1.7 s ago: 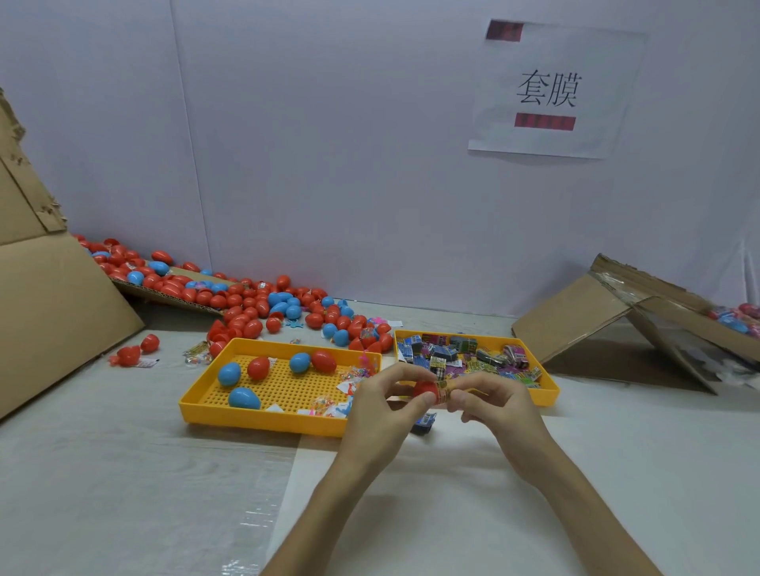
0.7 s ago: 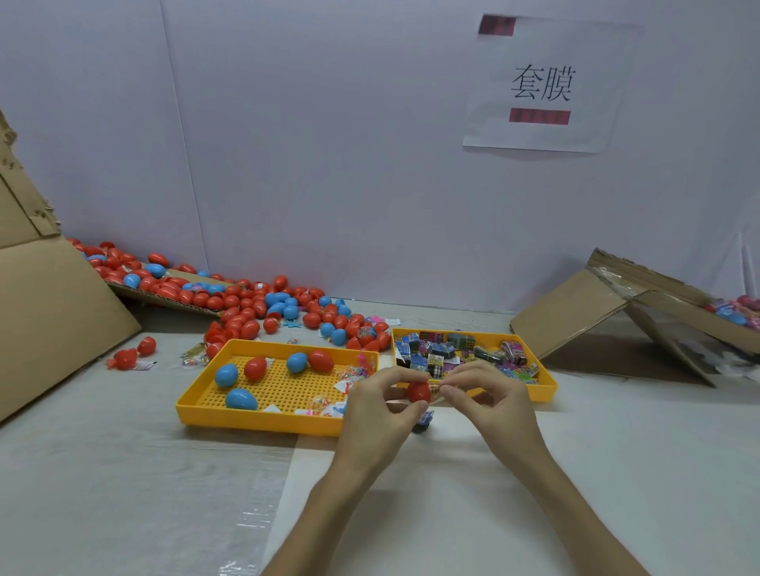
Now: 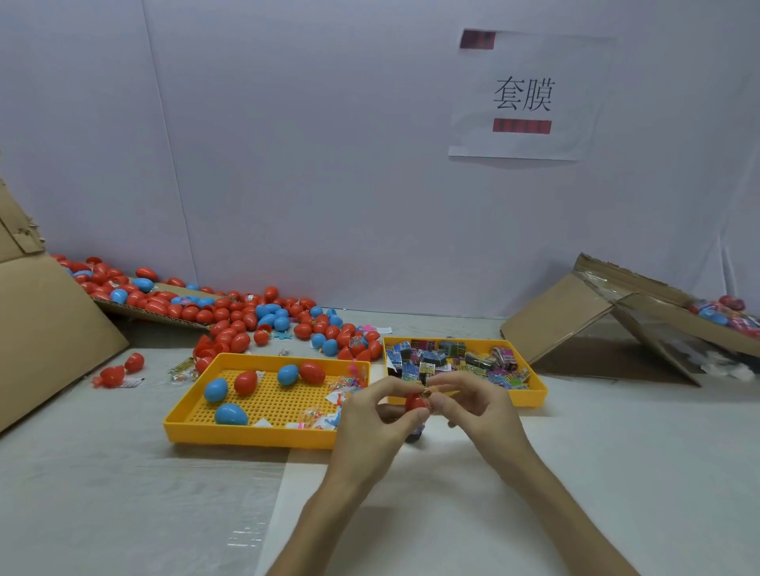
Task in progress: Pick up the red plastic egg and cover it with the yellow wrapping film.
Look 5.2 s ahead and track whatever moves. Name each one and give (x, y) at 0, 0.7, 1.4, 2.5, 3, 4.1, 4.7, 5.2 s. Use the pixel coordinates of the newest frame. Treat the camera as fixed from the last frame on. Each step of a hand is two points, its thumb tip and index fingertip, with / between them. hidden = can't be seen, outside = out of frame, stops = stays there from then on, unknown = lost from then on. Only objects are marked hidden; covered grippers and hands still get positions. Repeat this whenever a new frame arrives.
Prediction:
yellow wrapping film: (425, 395) (423, 398) (412, 382) (414, 380) (413, 381) (413, 383) stops
left hand: (430, 407)/(427, 390) (433, 411)/(415, 399) (417, 399)/(406, 393) (415, 393)/(411, 378) (417, 384)/(432, 383) (414, 379)/(439, 387) (406, 381)/(437, 383) (408, 378)/(438, 384)
right hand: (429, 397)/(428, 381) (424, 411)/(426, 370) stops

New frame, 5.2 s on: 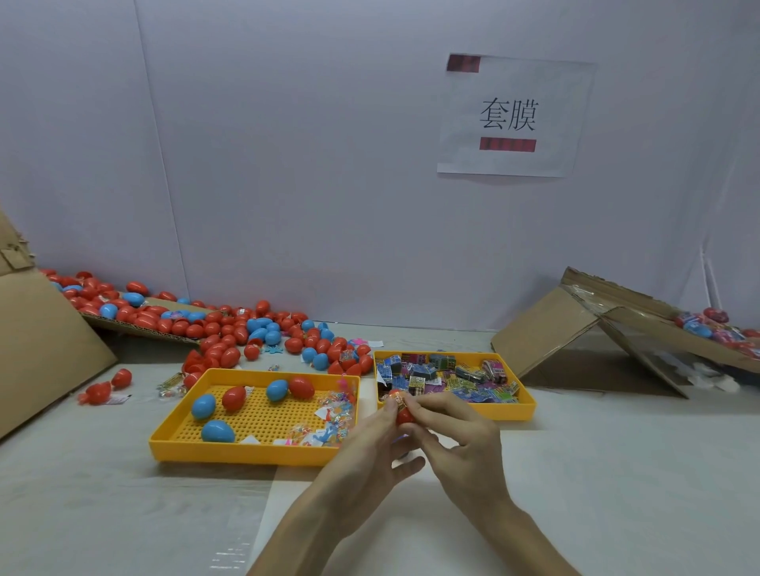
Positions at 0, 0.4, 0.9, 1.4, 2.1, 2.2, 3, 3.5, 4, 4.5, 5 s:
red plastic egg: (404, 412) (404, 414) (405, 418) (413, 416) (408, 406) (409, 407) (414, 413) (408, 411) (420, 399) (457, 344) hidden
yellow wrapping film: (399, 403) (401, 406) (399, 409) (408, 406) (408, 401) (409, 402) (415, 404) (412, 410) (426, 399) (462, 349) hidden
left hand: (395, 393)/(425, 399) (397, 392)/(423, 403) (412, 398)/(404, 401) (423, 418)/(420, 390) (419, 412)/(413, 376) (418, 412)/(413, 384) (420, 409)/(428, 394) (402, 400)/(419, 397) (411, 399)/(417, 387) (394, 400)/(407, 395) (394, 400)/(410, 406)
right hand: (409, 421)/(405, 392) (414, 412)/(406, 393) (420, 416)/(414, 411) (427, 409)/(426, 411) (432, 399)/(421, 391) (422, 402)/(420, 396) (432, 400)/(424, 405) (422, 410)/(419, 398) (433, 396)/(429, 388) (470, 343)/(461, 344) (506, 357)/(494, 349)

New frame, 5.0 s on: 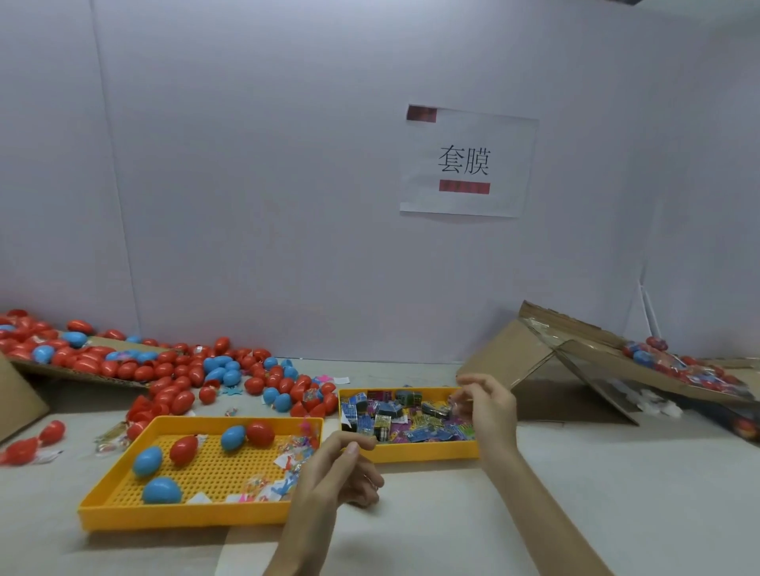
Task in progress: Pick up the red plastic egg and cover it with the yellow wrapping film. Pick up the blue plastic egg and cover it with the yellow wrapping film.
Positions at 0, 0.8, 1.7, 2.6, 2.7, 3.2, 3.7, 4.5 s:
blue plastic egg: (233, 438) (233, 438) (233, 438) (299, 414) (351, 436) (367, 505) (347, 500) (339, 494)
blue printed wrapping film: hidden hidden hidden (415, 445) (411, 441) (382, 439) (414, 403) hidden
yellow wrapping film: hidden hidden hidden hidden hidden (395, 428) (419, 409) (374, 465)
left hand: (356, 445)/(373, 450) (307, 455)/(312, 443) (278, 448)/(290, 426) (305, 416)/(311, 386) (355, 440)/(374, 410) (387, 494)/(397, 501) (379, 479)/(378, 494) (368, 464)/(368, 459)
right hand: (469, 393)/(457, 385) (431, 427)/(420, 421) (425, 429)/(427, 401) (425, 447)/(411, 442) (414, 445)/(404, 442) (392, 444)/(388, 428) (421, 405)/(424, 406) (371, 475)/(373, 465)

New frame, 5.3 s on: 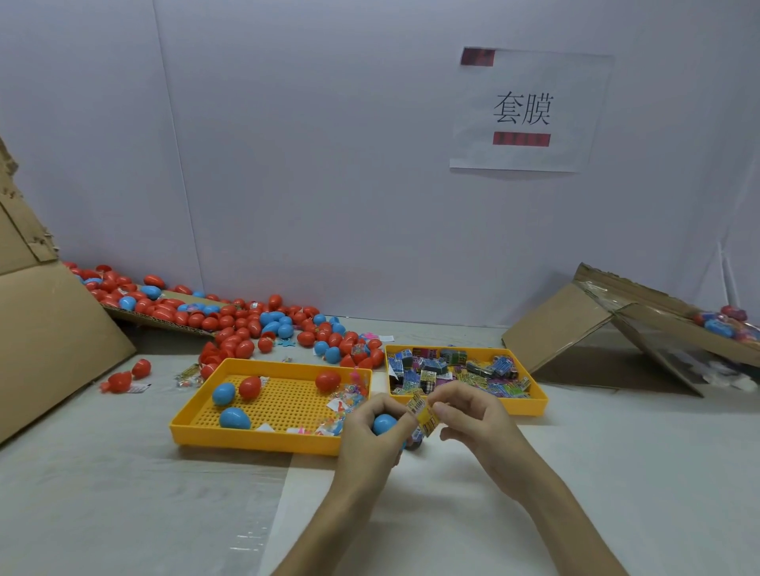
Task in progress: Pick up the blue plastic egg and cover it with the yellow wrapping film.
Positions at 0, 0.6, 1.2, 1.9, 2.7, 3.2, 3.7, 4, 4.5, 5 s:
blue plastic egg: (386, 426) (380, 426) (392, 432) (402, 451) (392, 443) (396, 443) (403, 411) (402, 399) (409, 398) (407, 402)
yellow wrapping film: (424, 414) (413, 414) (418, 412) (429, 419) (420, 442) (428, 449) (435, 402) (433, 400) (437, 392) (427, 398)
left hand: (414, 417)/(413, 424) (406, 419)/(398, 403) (432, 419)/(412, 414) (427, 406)/(432, 442) (418, 399)/(425, 430) (427, 405)/(429, 436) (400, 405)/(413, 399) (397, 390)/(406, 379) (416, 409)/(406, 382) (415, 408)/(408, 385)
right hand: (430, 409)/(426, 404) (414, 428)/(415, 413) (429, 418)/(424, 393) (429, 400)/(433, 409) (418, 418)/(406, 406) (417, 417)/(414, 441) (436, 409)/(444, 403) (443, 403)/(444, 399) (446, 398)/(446, 391) (438, 407)/(428, 403)

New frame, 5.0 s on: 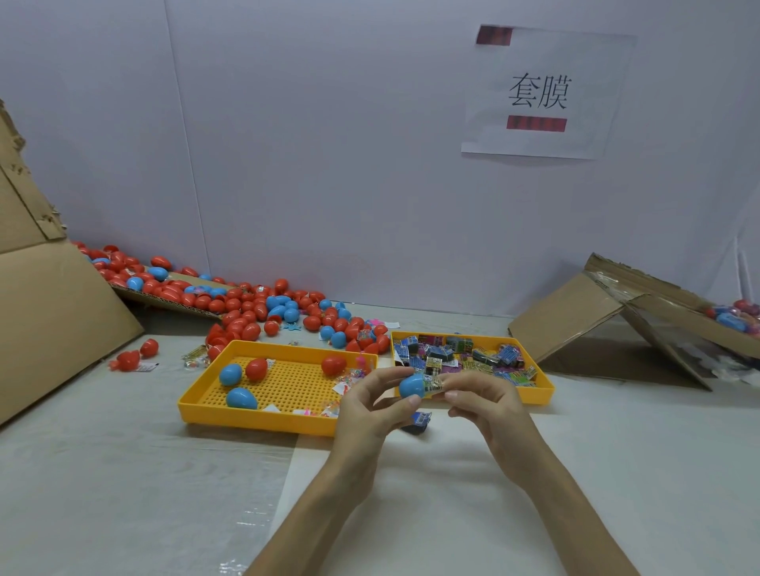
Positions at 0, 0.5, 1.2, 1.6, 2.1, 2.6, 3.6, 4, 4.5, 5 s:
yellow wrapping film: (433, 384) (435, 387) (431, 385) (431, 376) (427, 382) (429, 387) (424, 381) (407, 379) (411, 377) (409, 371)
left hand: (421, 393)/(416, 370) (422, 395)/(419, 369) (425, 398)/(423, 374) (421, 389)/(425, 369) (418, 389)/(414, 369) (420, 395)/(422, 371) (420, 391)/(418, 372) (413, 385)/(403, 378) (415, 383)/(404, 376) (410, 379)/(417, 370)
right hand: (444, 393)/(435, 388) (443, 388)/(441, 383) (437, 392)/(438, 375) (430, 391)/(434, 385) (432, 388)/(432, 382) (430, 390)/(431, 387) (426, 389)/(438, 377) (406, 409)/(415, 378) (422, 401)/(419, 377) (424, 398)/(427, 368)

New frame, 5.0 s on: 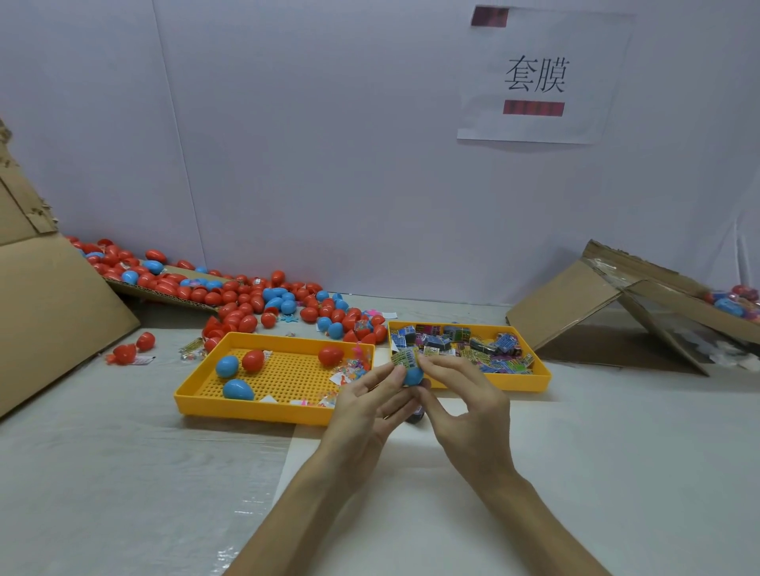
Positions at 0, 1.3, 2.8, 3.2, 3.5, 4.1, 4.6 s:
left hand: (406, 367)/(413, 359) (412, 368)/(432, 369) (396, 367)/(416, 356) (392, 374)/(414, 363) (393, 360)/(424, 363) (408, 367)/(421, 360) (408, 368)/(420, 358)
right hand: (420, 386)/(423, 357) (421, 387)/(421, 359) (428, 372)/(419, 354) (406, 397)/(411, 358) (416, 388)/(413, 357) (413, 394)/(410, 357) (419, 395)/(415, 359)

